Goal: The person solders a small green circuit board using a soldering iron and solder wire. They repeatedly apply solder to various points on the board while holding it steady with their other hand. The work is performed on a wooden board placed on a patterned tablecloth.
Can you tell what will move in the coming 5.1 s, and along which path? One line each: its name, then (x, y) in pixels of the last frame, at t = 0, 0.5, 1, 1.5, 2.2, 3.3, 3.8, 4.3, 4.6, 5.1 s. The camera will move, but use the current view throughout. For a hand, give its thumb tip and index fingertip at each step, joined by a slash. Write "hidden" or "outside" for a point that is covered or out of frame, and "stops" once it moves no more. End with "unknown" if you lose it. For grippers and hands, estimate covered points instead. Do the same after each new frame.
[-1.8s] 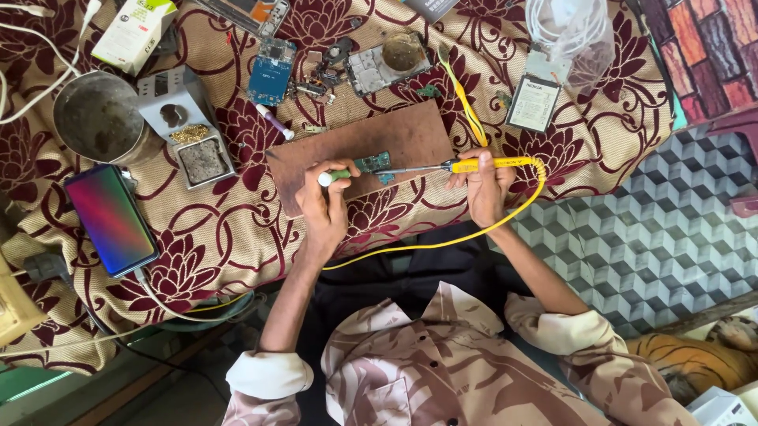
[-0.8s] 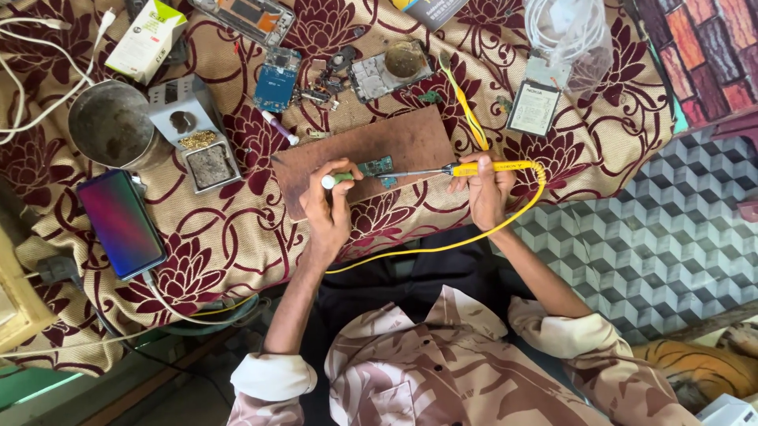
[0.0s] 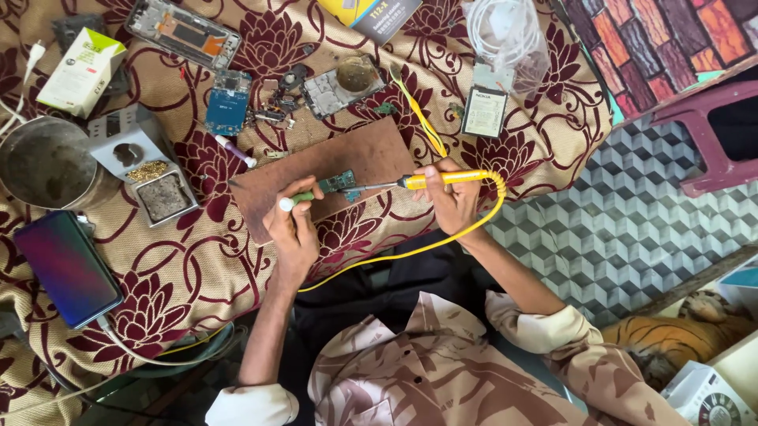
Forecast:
yellow soldering iron: (417, 181) (390, 193) (379, 167) (382, 176) (405, 197) (425, 192) (436, 163) (432, 137) (450, 154) (443, 160)
green and white screwdriver: (302, 198) (303, 196) (310, 193) (310, 194) (304, 191) (306, 192) (311, 161) (299, 181) (304, 178) (310, 189)
small green circuit board: (340, 183) (340, 183) (340, 183) (340, 183) (340, 180) (340, 171) (344, 168) (343, 183) stops
left hand: (302, 196)/(308, 178) (304, 192)/(312, 175) (310, 190)/(318, 175) (309, 191)/(317, 175) (302, 189)/(310, 177) (306, 193)/(317, 184) (301, 159)/(319, 155) (293, 181)/(308, 174) (300, 176)/(313, 174) (309, 191)/(319, 185)
right hand: (429, 170)/(419, 176) (383, 185)/(398, 195) (361, 157)/(390, 175) (367, 163)/(386, 180) (402, 187)/(403, 190) (429, 186)/(423, 183) (452, 165)/(441, 151) (443, 141)/(436, 130) (477, 144)/(451, 147) (468, 148)/(442, 154)

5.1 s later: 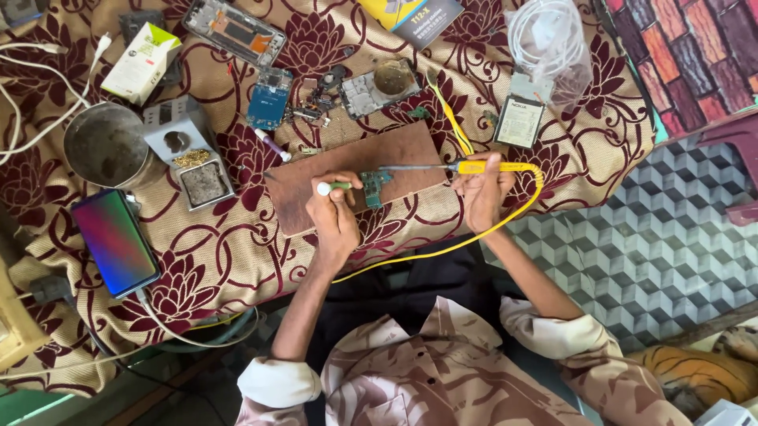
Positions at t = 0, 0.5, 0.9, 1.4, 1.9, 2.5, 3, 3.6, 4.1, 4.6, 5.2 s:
yellow soldering iron: (471, 167) (464, 172) (471, 168) (474, 166) (471, 165) (464, 165) (465, 170) (461, 172) (456, 175) stops
right hand: (498, 157)/(471, 161) (487, 160)/(462, 165) (495, 157)/(469, 162) (500, 154)/(474, 160) (498, 151)/(470, 155) (488, 153)/(463, 156) (490, 156)/(466, 160) (482, 161)/(459, 163) (473, 164)/(457, 168) (462, 156)/(446, 159) (474, 156)/(452, 158)

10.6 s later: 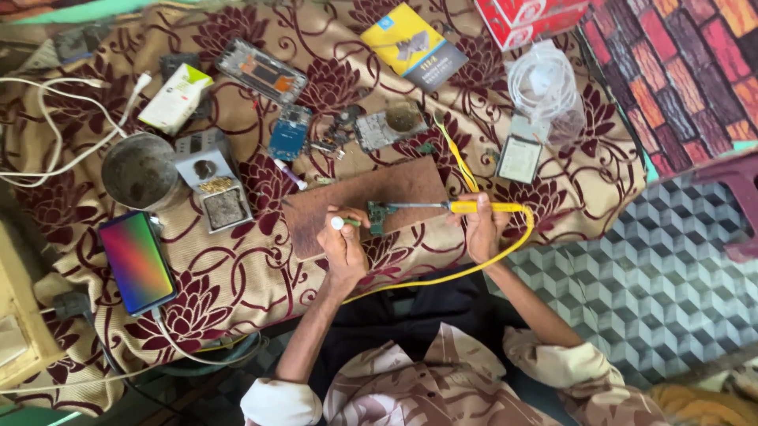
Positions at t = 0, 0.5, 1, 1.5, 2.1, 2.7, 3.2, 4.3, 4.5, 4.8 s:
yellow soldering iron: (463, 207) (469, 205) (468, 204) (468, 205) (465, 207) (463, 205) (456, 204) (467, 187) (471, 184) (475, 182)
green and white screwdriver: (351, 222) (348, 224) (350, 221) (351, 221) (351, 222) (353, 221) (351, 208) (318, 209) stops
left hand: (346, 222)/(357, 218) (344, 225)/(355, 221) (347, 222)/(357, 218) (348, 222)/(359, 219) (348, 222)/(358, 219) (350, 220)/(361, 220) (335, 226)/(360, 200) (410, 352)/(404, 342) (406, 370)/(395, 359) (396, 349)/(381, 333)
right hand: (485, 193)/(461, 195) (494, 191)/(471, 196) (492, 189)/(468, 195) (493, 190)/(468, 195) (488, 192)/(464, 198) (488, 193)/(462, 194) (476, 192)/(456, 192) (491, 173)/(465, 175) (499, 172)/(473, 176) (501, 168)/(475, 170)

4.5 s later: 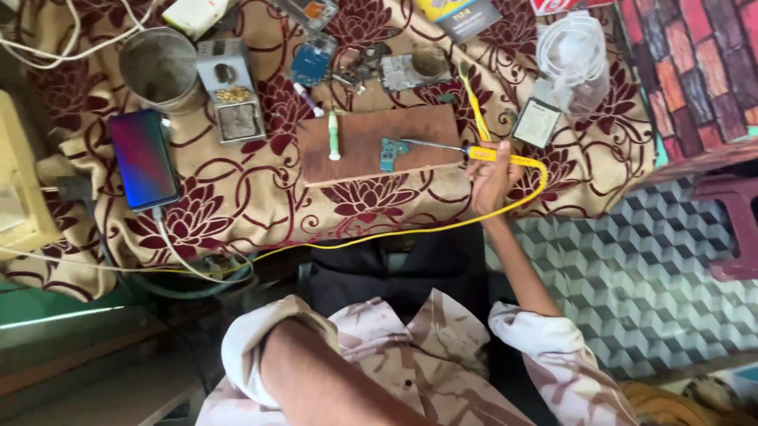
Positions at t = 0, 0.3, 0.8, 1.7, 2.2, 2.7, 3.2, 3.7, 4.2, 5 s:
yellow soldering iron: (481, 154) (485, 152) (488, 150) (486, 159) (485, 164) (477, 169) (483, 175) (468, 173) (467, 152) (470, 159)
green and white screwdriver: (333, 133) (333, 133) (333, 133) (333, 133) (333, 133) (342, 135) (359, 162) (343, 146) (331, 145) (341, 149)
left hand: (396, 298)/(388, 285) (390, 273)/(378, 257) (397, 265)/(377, 245) (378, 268)/(347, 243) (384, 242)/(347, 231) (336, 152)/(328, 135) (359, 173)/(358, 164) (330, 143)/(342, 145) (317, 136)/(330, 139) (329, 142)/(342, 146)
right hand: (510, 145)/(484, 146) (513, 140)/(487, 140) (516, 138)/(487, 140) (513, 145)/(489, 147) (510, 155)/(486, 154) (504, 157)/(480, 155) (509, 164)/(485, 167) (490, 163)/(467, 163) (484, 150)/(466, 143) (493, 148)/(468, 146)

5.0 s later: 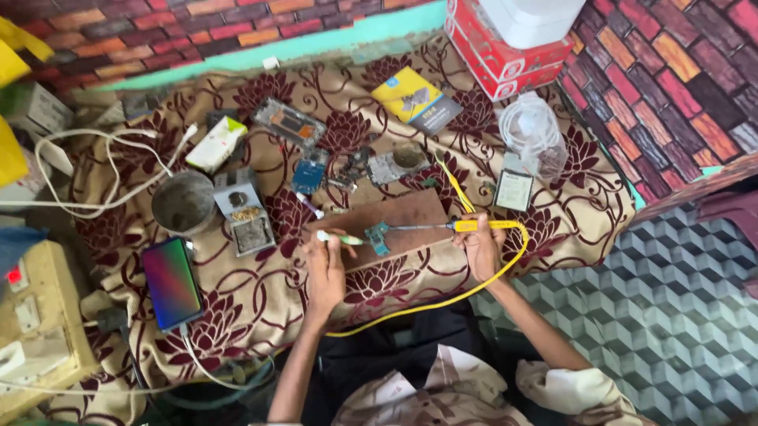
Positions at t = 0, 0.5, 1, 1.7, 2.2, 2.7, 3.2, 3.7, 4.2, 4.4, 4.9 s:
green and white screwdriver: (345, 239) (349, 240) (332, 236) (352, 241) (352, 238) (359, 244) (359, 243) (360, 244) (359, 246) stops
left hand: (333, 234)/(345, 234) (340, 239)/(352, 239) (323, 240)/(328, 234) (344, 246)/(347, 239) (348, 241)/(353, 232) (360, 247)/(359, 242) (358, 247)/(359, 241) (361, 247)/(363, 242) (360, 251)/(363, 247) (356, 252)/(359, 247) (352, 252)/(357, 252)
right hand: (484, 212)/(462, 214) (488, 220)/(465, 224) (478, 218)/(458, 221) (482, 218)/(462, 222) (479, 222)/(461, 228) (479, 222)/(461, 227) (484, 223)/(464, 226) stops

